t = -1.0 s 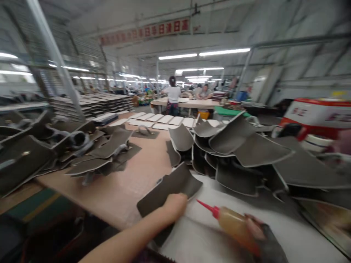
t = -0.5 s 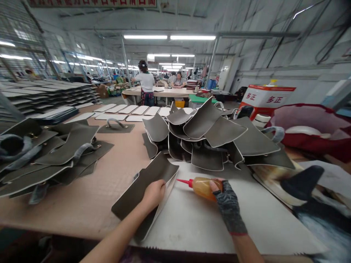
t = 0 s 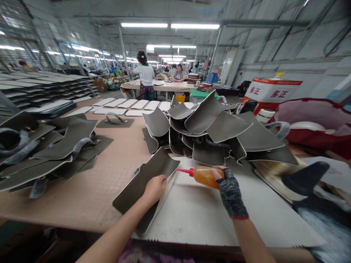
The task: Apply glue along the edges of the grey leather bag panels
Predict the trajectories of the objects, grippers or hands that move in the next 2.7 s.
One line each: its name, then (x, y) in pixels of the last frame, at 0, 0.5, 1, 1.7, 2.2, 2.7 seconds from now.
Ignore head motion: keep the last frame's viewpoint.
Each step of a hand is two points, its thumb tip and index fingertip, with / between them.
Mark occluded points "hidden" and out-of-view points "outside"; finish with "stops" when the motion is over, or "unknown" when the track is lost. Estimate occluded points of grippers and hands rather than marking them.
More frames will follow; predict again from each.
glue squeeze bottle with red nozzle: (206, 176) (201, 172) (199, 176) (196, 191) (192, 206) (194, 213)
right hand: (215, 170)/(216, 169) (206, 168)/(210, 166) (204, 170)/(208, 168) (202, 184)/(206, 183) (199, 197)/(201, 196) (203, 198)/(202, 199)

